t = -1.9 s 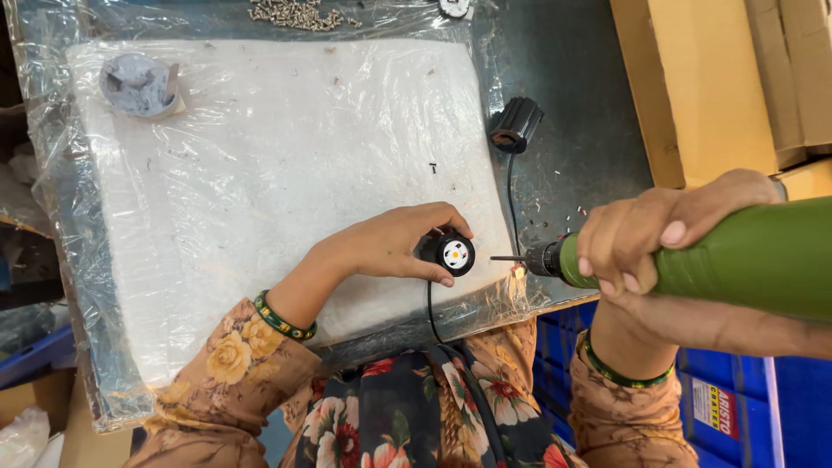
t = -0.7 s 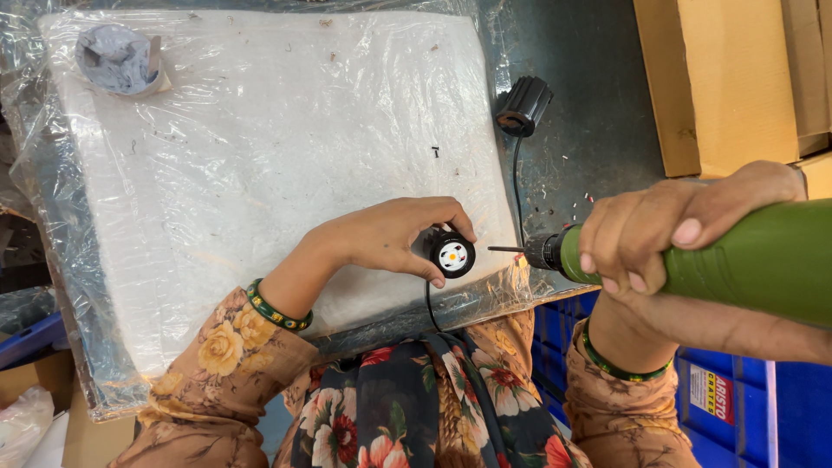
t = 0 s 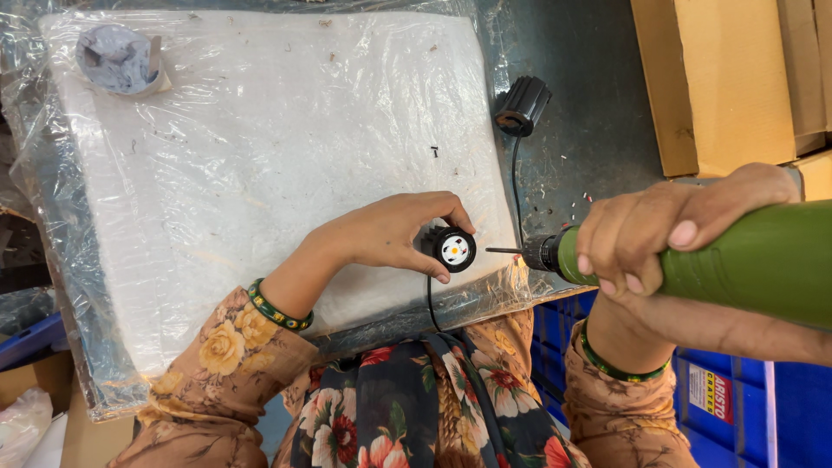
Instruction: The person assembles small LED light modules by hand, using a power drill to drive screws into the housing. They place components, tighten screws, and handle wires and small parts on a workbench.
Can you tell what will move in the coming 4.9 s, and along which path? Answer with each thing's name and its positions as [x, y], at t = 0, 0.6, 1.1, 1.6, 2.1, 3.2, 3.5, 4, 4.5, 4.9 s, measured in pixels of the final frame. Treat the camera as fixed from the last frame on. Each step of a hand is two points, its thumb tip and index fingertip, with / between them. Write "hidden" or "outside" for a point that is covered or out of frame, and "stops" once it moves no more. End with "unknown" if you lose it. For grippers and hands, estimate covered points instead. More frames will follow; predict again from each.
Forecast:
green electric screwdriver: [693, 259] [688, 259] [682, 255] [676, 263] [685, 258] [652, 238] [670, 263] [686, 302] [689, 264] [677, 280]
left hand: [445, 283]/[467, 234] [446, 281]/[467, 233] [447, 280]/[466, 234] [452, 276]/[465, 232] [453, 273]/[468, 232] [448, 276]/[466, 232] [450, 274]/[467, 230] [448, 279]/[470, 229] [455, 251]/[455, 242] [453, 267]/[474, 235]
right hand: [808, 254]/[690, 245] outside/[706, 239] outside/[695, 241] outside/[660, 243] outside/[682, 243] outside/[632, 232] outside/[672, 240] [762, 317]/[697, 294] [816, 251]/[715, 247] outside/[674, 267]

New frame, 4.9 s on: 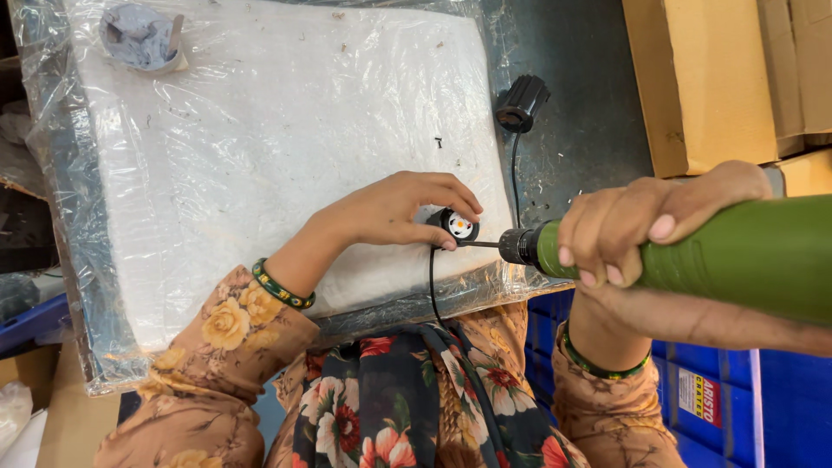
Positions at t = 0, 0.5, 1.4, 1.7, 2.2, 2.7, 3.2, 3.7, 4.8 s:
green electric screwdriver: [673, 251] [663, 254] [717, 199] [747, 120] [640, 67] outside hidden hidden hidden
left hand: [455, 252]/[476, 222] [455, 254]/[474, 223] [453, 253]/[474, 217] [455, 251]/[477, 212] [458, 236]/[482, 210] [448, 225]/[472, 208] [460, 232]/[471, 223] [451, 228]/[445, 227] [458, 226]/[456, 219]
right hand: outside/[670, 240] [830, 335]/[665, 249] [830, 184]/[762, 164] outside/[822, 47] outside [500, 239]/[529, 199] [467, 256]/[488, 231] [468, 257]/[483, 229] [459, 255]/[478, 235]

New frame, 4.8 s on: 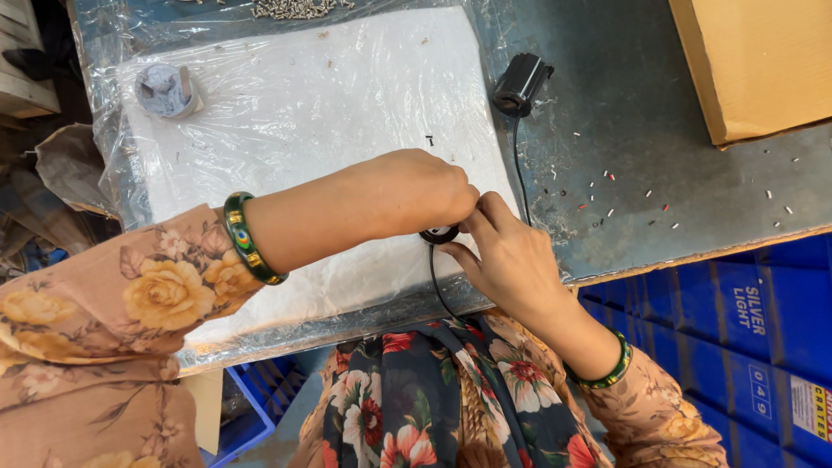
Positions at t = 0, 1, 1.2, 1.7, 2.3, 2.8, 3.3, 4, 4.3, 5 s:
left hand: [442, 217]/[442, 210] [435, 215]/[433, 214] [439, 215]/[437, 215] [434, 217]/[441, 210] [427, 208]/[433, 203] [432, 207]/[434, 204] [438, 220]/[449, 229] [426, 211]/[431, 211] [428, 209]/[432, 209] [438, 204]/[437, 201]
right hand: [444, 246]/[461, 223] [443, 245]/[458, 222] [445, 245]/[458, 224] [445, 245]/[454, 217] [446, 242]/[457, 215] [444, 244]/[458, 222] [437, 242]/[456, 221] [436, 242]/[443, 217] [438, 240]/[445, 214] [442, 237]/[452, 207]

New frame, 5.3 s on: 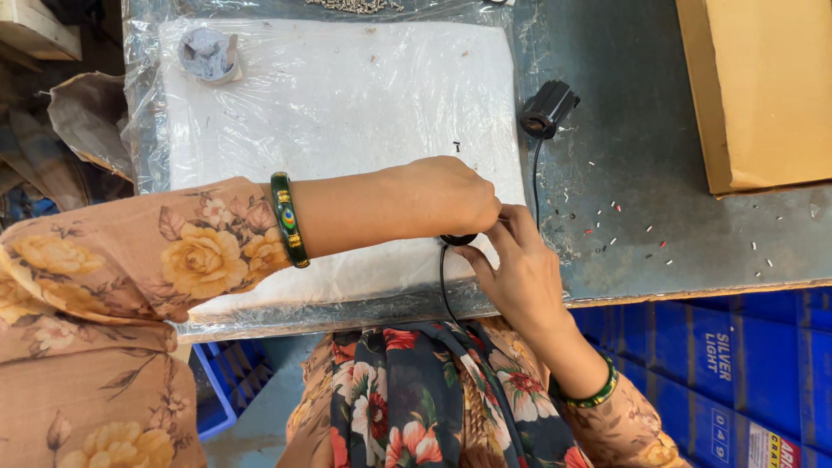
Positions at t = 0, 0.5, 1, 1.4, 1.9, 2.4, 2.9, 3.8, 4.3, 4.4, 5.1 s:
left hand: [460, 219]/[462, 216] [453, 227]/[454, 220] [458, 221]/[463, 223] [449, 216]/[449, 215] [458, 221]/[460, 214] [437, 220]/[451, 220] [436, 215]/[449, 217] [449, 214]/[457, 210] [442, 216]/[453, 219] [444, 216]/[453, 219] [453, 233]/[457, 212]

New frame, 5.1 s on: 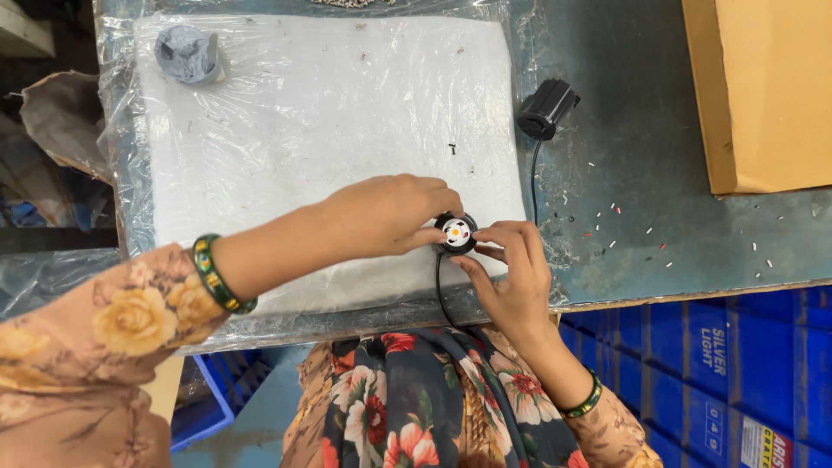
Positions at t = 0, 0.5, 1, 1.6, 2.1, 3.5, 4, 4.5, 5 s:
left hand: [449, 243]/[454, 220] [447, 262]/[457, 214] [449, 253]/[460, 210] [403, 200]/[404, 157] [423, 184]/[417, 177] [443, 265]/[445, 188] [451, 254]/[452, 201] [451, 268]/[460, 205] [462, 277]/[484, 217]
right hand: [458, 256]/[478, 229] [459, 257]/[481, 233] [468, 259]/[484, 253] [490, 258]/[503, 256] [535, 240]/[539, 227] [455, 211]/[453, 198] [445, 219]/[439, 208] [501, 120]/[522, 107] outside

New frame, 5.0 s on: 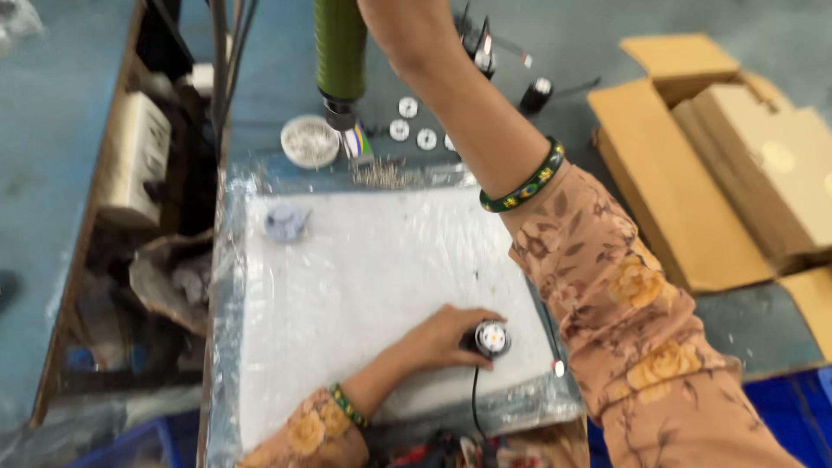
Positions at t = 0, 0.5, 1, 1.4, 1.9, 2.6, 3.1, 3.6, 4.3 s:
green electric screwdriver: [341, 49] [622, 234] [631, 294] [621, 291] [596, 287] [596, 285] [649, 288] [640, 308] [624, 330]
left hand: [492, 370]/[504, 319] [493, 380]/[502, 330] [495, 376]/[504, 325] [496, 376]/[503, 325] [496, 377]/[505, 327] [497, 377]/[505, 329] [483, 352]/[486, 294] [492, 370]/[507, 321] [493, 374]/[509, 323]
right hand: [462, 41]/[456, 49] [740, 254]/[614, 209] [775, 313]/[653, 250] [771, 314]/[642, 244] [656, 276]/[604, 254] [632, 264]/[608, 285] [721, 276]/[676, 236] [768, 327]/[652, 274] [632, 354]/[629, 331]

